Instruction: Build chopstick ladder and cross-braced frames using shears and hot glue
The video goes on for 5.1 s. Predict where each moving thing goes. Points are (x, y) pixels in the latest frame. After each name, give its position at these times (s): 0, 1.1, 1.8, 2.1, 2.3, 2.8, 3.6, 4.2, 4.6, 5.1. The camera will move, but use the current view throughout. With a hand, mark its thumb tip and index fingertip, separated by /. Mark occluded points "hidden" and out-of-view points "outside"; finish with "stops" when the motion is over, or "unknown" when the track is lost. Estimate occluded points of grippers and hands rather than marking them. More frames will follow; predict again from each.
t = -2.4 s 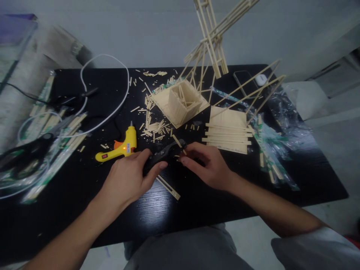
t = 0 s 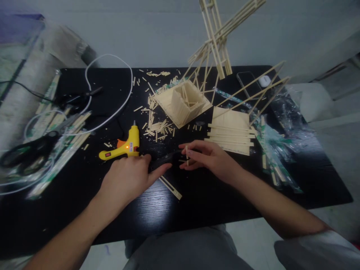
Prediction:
black shears: (163, 160) (148, 137) (144, 135) (143, 134) (146, 137) (163, 151) (173, 164) (172, 169) (172, 169) (155, 145)
short chopstick piece: hidden (167, 156) (167, 156) (167, 156) (167, 156) (176, 173) hidden hidden hidden (182, 153)
left hand: (167, 164)/(145, 171) (163, 151)/(161, 154) (161, 149)/(160, 151) (161, 151)/(161, 151) (165, 154)/(165, 154) (174, 165)/(176, 168) (177, 174)/(176, 160) (174, 176)/(175, 160) (174, 177)/(175, 161) (156, 155)/(150, 145)
right hand: (183, 153)/(184, 154) (182, 158)/(183, 154) (190, 149)/(187, 145) (192, 147)/(185, 146) (183, 158)/(179, 160) (175, 175)/(177, 170) (174, 172)/(176, 160) (176, 178)/(177, 174) (176, 179)/(177, 177) (181, 156)/(182, 158)

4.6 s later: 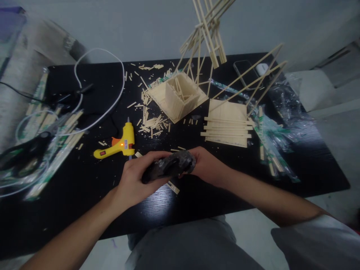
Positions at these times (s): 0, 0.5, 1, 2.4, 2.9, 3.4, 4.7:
black shears: (168, 165) (149, 142) (162, 148) (163, 148) (162, 147) (162, 147) (158, 148)
short chopstick piece: hidden (177, 148) (180, 140) (181, 139) (181, 139) (181, 140) (179, 143)
left hand: (170, 172)/(170, 157) (151, 152)/(144, 141) (153, 155)/(147, 144) (152, 158)/(146, 154) (152, 157)/(147, 149) (151, 157)/(145, 155) (146, 157)/(141, 158)
right hand: (170, 175)/(172, 172) (177, 151)/(178, 153) (184, 144)/(181, 148) (187, 143)/(183, 148) (187, 143)/(183, 147) (186, 143)/(183, 147) (181, 145)/(180, 147)

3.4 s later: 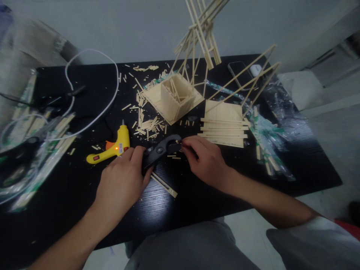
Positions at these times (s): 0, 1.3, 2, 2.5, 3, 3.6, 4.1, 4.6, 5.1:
short chopstick piece: (178, 142) (176, 146) (176, 146) (176, 146) (176, 148) (176, 149) (175, 150) (177, 146) hidden
left hand: (148, 161)/(142, 159) (143, 160)/(138, 161) (154, 160)/(145, 166) (158, 161)/(142, 170) (157, 160)/(145, 169) (158, 157)/(142, 172) (153, 151)/(140, 163) (159, 159)/(150, 157) (160, 160)/(150, 158)
right hand: (183, 146)/(180, 150) (178, 147)/(177, 149) (174, 156)/(174, 156) (176, 152)/(178, 163) (178, 155)/(183, 169) (174, 150)/(176, 163) (174, 149)/(169, 159) (176, 149)/(175, 160) (176, 149)/(178, 161)

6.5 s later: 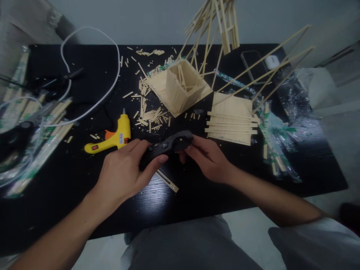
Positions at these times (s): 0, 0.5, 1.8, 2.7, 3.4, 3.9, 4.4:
left hand: (164, 155)/(151, 152) (162, 153)/(148, 157) stops

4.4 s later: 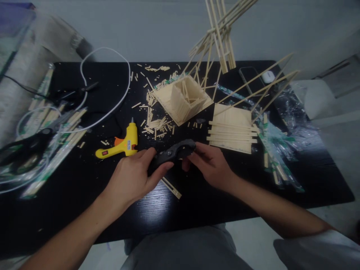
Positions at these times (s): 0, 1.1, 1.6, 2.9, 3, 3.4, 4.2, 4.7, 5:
black shears: (170, 153) (171, 155) (171, 155) (170, 154) (170, 154) (171, 153) (157, 144) (150, 150) (156, 153)
left hand: (166, 160)/(153, 165) (167, 162)/(154, 167) (166, 162)/(153, 165) (167, 162)/(152, 167) (167, 162)/(153, 166) (168, 161)/(154, 164) (155, 140)/(158, 168) (152, 134)/(164, 160) (158, 139)/(164, 168)
right hand: (183, 153)/(185, 162) (183, 155)/(188, 159) (184, 154)/(187, 160) (183, 155)/(185, 159) (183, 154)/(185, 159) (184, 154)/(187, 154) (182, 155)/(185, 153) (182, 154)/(184, 147) (183, 150)/(187, 145)

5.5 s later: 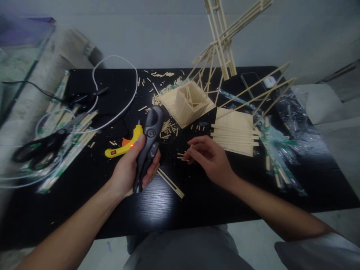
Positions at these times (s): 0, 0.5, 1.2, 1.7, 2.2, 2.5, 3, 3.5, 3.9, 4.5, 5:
black shears: (149, 146) (75, 138) (94, 128) (137, 134) (145, 131) (104, 142) (102, 187) (101, 185) (102, 183) (104, 179) (106, 176)
yellow hot glue gun: (130, 143) (130, 143) (130, 143) (130, 143) (130, 143) (130, 143) (130, 143) (130, 143) (132, 144) (133, 135) (151, 148)
narrow two-rail chopstick frame: (169, 181) (169, 181) (176, 183) (189, 181) (188, 180) (191, 178) (193, 179) (192, 177) (190, 176) (191, 175) (193, 173)
left hand: (148, 131)/(157, 162) (126, 139)/(129, 127) (131, 134)/(137, 145) (145, 143)/(148, 150) (143, 138)/(148, 150) (109, 153)/(109, 156) (107, 194)/(96, 174) (107, 190)/(108, 169) (134, 155)/(135, 137) (134, 147)/(131, 132) (166, 156)/(159, 152)
right hand: (187, 149)/(189, 146) (180, 165)/(177, 167) (200, 186)/(190, 185) (204, 172)/(197, 170) (178, 179)/(179, 180) (180, 177)/(180, 177) (180, 176)/(178, 177) (182, 175)/(177, 177) (183, 180)/(175, 180) (183, 179)/(174, 180) (181, 175)/(182, 174)

